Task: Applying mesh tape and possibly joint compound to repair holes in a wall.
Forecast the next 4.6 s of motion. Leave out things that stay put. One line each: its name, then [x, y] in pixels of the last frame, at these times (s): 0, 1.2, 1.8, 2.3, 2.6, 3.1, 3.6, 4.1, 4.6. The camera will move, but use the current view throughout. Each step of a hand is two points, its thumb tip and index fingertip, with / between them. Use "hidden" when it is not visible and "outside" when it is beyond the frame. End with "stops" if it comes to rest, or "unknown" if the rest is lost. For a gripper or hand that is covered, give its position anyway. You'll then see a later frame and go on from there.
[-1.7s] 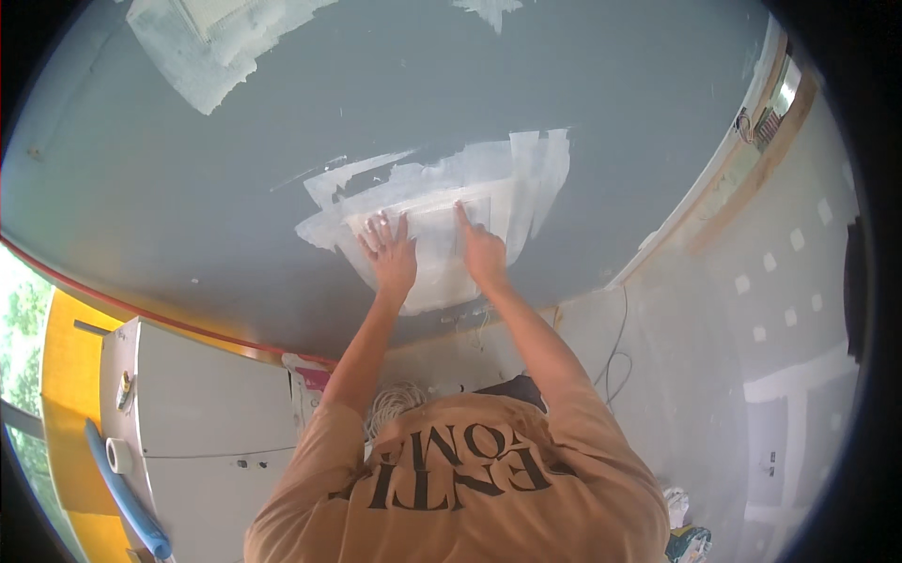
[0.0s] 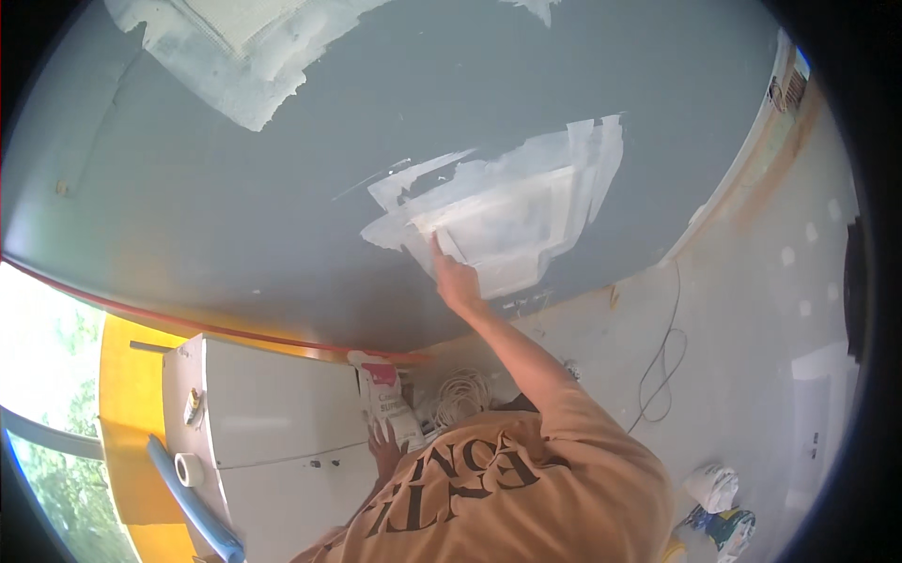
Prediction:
white mesh tape roll: [187, 470] [187, 470] [187, 470] [187, 470] [187, 470] [199, 441] [292, 423] [557, 411] [519, 364]
left hand: [408, 436]/[388, 414] [406, 441]/[402, 430] [464, 450]/[459, 445] [412, 430]/[389, 425] [232, 430]/[216, 428] [209, 443]/[185, 438] [323, 420]/[270, 398] [536, 389]/[530, 370] [474, 291]/[465, 275]
right hand: [449, 266]/[446, 227] [584, 350]/[588, 347] [646, 437]/[645, 435] [655, 420]/[656, 418] [635, 392]/[632, 386] [613, 393]/[612, 389] [555, 373]/[552, 359] [571, 424]/[569, 401] [518, 357]/[528, 338]

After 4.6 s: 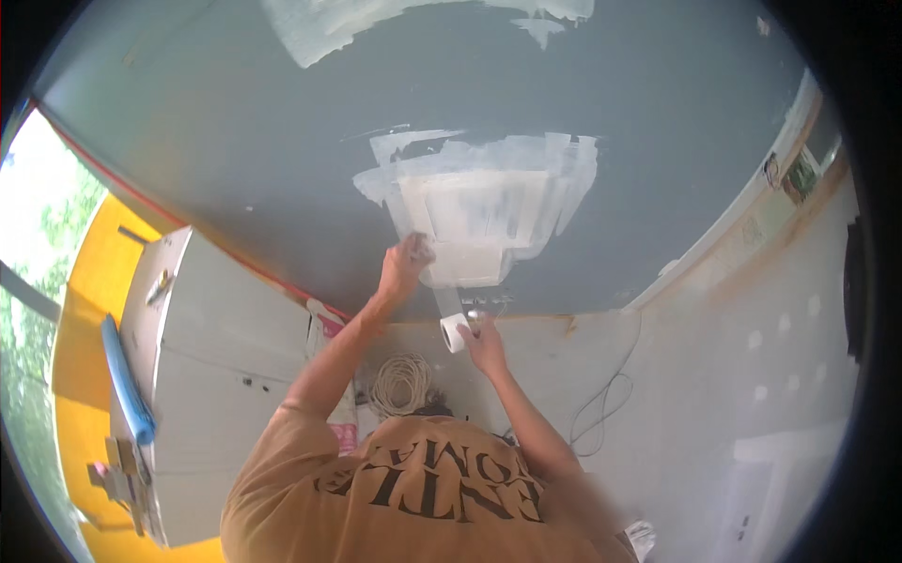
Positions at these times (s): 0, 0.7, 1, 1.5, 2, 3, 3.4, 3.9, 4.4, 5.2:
white mesh tape roll: [455, 332] [443, 268] [443, 259] [444, 266] [424, 385] [387, 410] [348, 414] [349, 426] [343, 424] [359, 424]
yellow and white utility knife: [159, 286] [159, 286] [159, 286] [159, 286] [159, 286] [159, 286] [159, 286] [160, 289] [262, 329] [342, 393]
left hand: [431, 254]/[427, 238] [424, 190]/[417, 173] [422, 192]/[417, 176] [422, 199]/[416, 185] [372, 267]/[356, 253] [391, 417]/[372, 378] [354, 422]/[336, 388] [352, 430]/[322, 407] [345, 431]/[319, 405] [356, 429]/[334, 399]
right hand: [456, 328]/[470, 315] [443, 254]/[449, 252] [444, 246]/[448, 246] [441, 255]/[443, 260] [426, 366]/[427, 367] [384, 385]/[384, 389] [338, 371]/[349, 365] [171, 278]/[160, 275] [280, 328]/[272, 322] [359, 386]/[346, 380]

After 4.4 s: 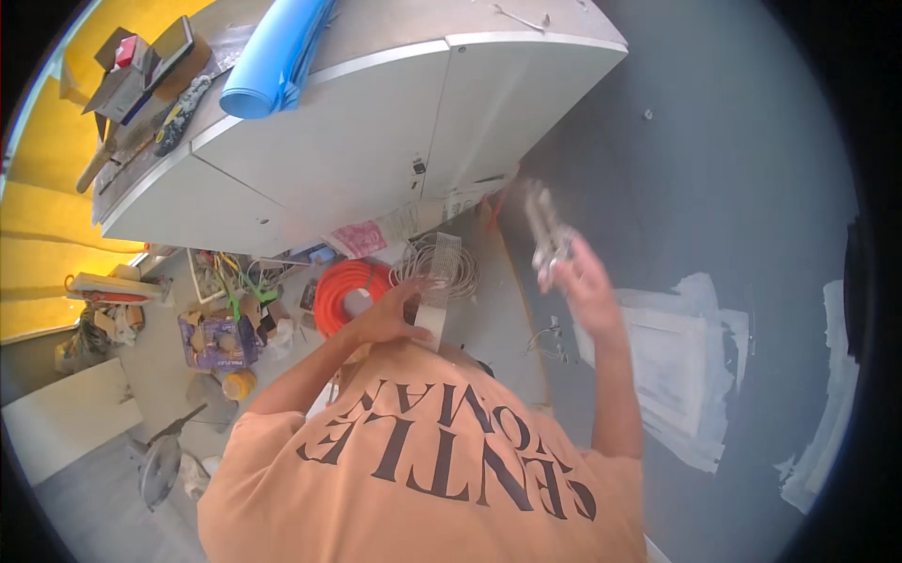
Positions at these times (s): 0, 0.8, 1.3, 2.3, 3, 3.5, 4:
white mesh tape roll: [428, 321] [438, 339] [435, 326] outside [451, 13] [451, 13] hidden
yellow and white utility knife: [544, 228] [479, 328] [527, 341] outside [536, 20] [536, 20] hidden
white mesh tape strip: hidden hidden [454, 270] outside [637, 328] [622, 344] [644, 321]
left hand: [428, 336]/[435, 280] [439, 352]/[452, 297] [437, 339]/[447, 277] [410, 15]/outside [557, 342]/[588, 313] [662, 334]/[669, 329] [686, 331]/[696, 339]
right hand: [555, 257]/[548, 226] [493, 341]/[493, 322] [537, 353]/[540, 338] [510, 16]/outside [592, 348]/[594, 328] [577, 360]/[586, 352] [607, 318]/[605, 318]

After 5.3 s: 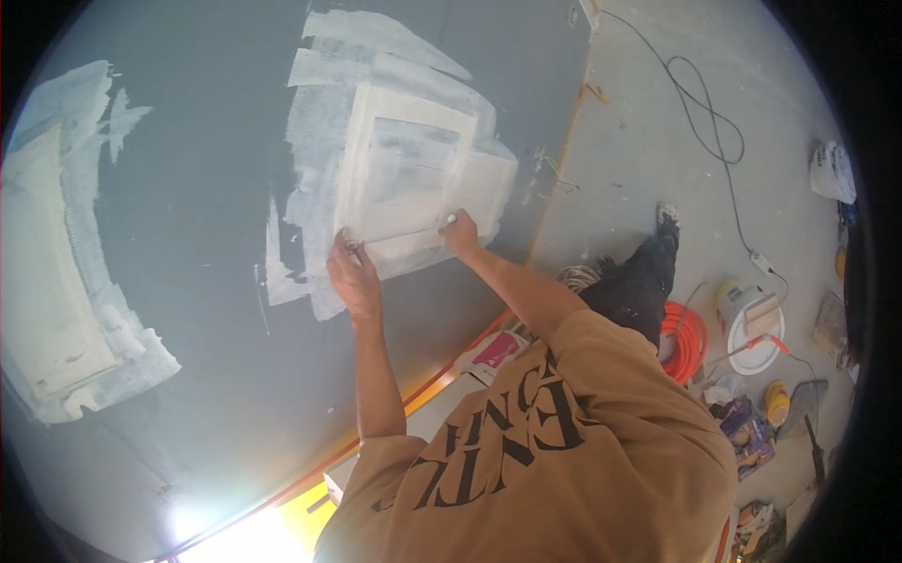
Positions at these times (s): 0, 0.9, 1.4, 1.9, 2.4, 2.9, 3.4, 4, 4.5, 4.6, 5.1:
white mesh tape strip: [402, 243] [410, 241] [403, 246] [400, 246] [397, 248] [399, 248] [400, 247] [387, 255] [390, 249] [391, 249] [403, 250]
left hand: [358, 243]/[340, 228] [363, 239]/[346, 224] [361, 245]/[342, 233] [361, 243]/[339, 233] [356, 247]/[337, 235] [357, 248]/[343, 234] [358, 247]/[350, 233] [438, 260]/[441, 224] [408, 268]/[398, 234] [394, 271]/[380, 238] [383, 274]/[375, 239]
right hand: [438, 225]/[451, 216] [449, 233]/[453, 223] [444, 238]/[446, 230] [438, 230]/[447, 225] [436, 225]/[446, 218] [435, 225]/[446, 221] [436, 224]/[444, 223] [438, 223]/[445, 220] [436, 223]/[444, 222] [437, 223]/[444, 222] [421, 257]/[422, 221]

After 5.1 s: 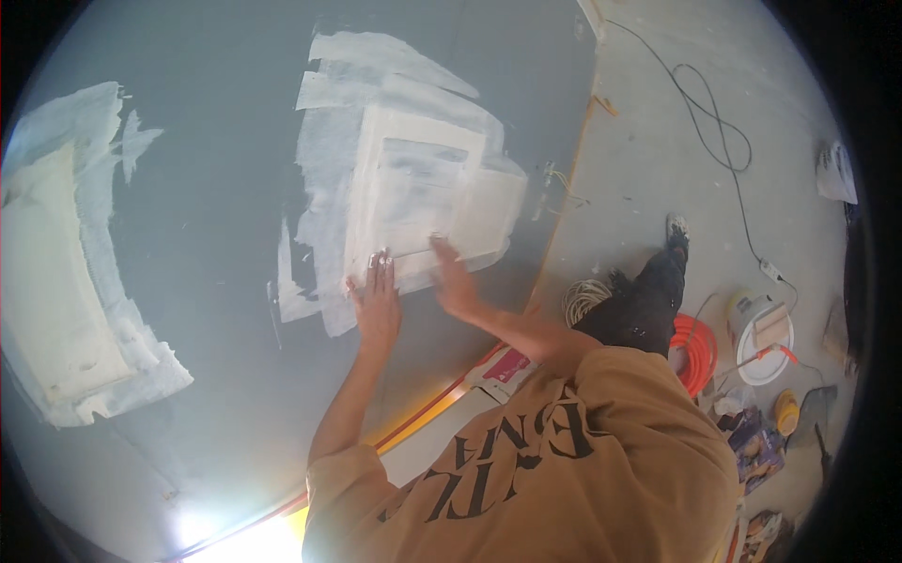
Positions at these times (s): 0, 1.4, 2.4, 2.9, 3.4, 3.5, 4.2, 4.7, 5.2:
white mesh tape roll: hidden hidden outside outside outside outside [615, 242] [519, 184] [501, 171]
left hand: [395, 290]/[388, 256] [384, 292]/[381, 264] [499, 424]/[496, 427] outside outside [410, 550]/[384, 554] [548, 241]/[544, 240] [377, 151]/[366, 154] [390, 146]/[383, 146]
right hand: [434, 274]/[434, 238] [473, 274]/[466, 237] [728, 190]/[725, 185] [643, 154]/[641, 154] [629, 232]/[623, 224] [610, 261]/[594, 249] [629, 255]/[614, 224] [498, 166]/[509, 147] [490, 159]/[494, 151]

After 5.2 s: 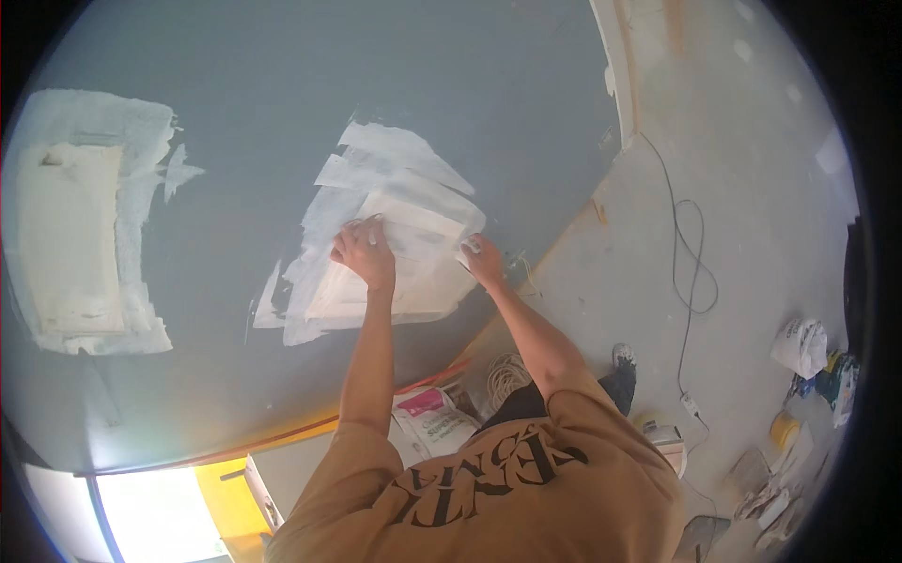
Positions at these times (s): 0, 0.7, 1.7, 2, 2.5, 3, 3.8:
white mesh tape roll: [468, 255] [465, 245] [515, 427] [481, 439] [444, 451] [431, 480] [431, 521]
yellow and white utility knife: [272, 513] [272, 513] [272, 513] [272, 513] [272, 513] [272, 513] [246, 503]
left hand: [381, 217]/[376, 215] [384, 218]/[380, 214] [500, 446]/[474, 438] [482, 448]/[450, 442] [444, 461]/[418, 450] [432, 491]/[409, 482] [436, 528]/[416, 530]
right hand: [463, 241]/[471, 233] [456, 236]/[463, 229] [496, 410]/[499, 405] [462, 423]/[464, 420] [425, 439]/[428, 437] [404, 472]/[408, 469] [240, 496]/[245, 499]

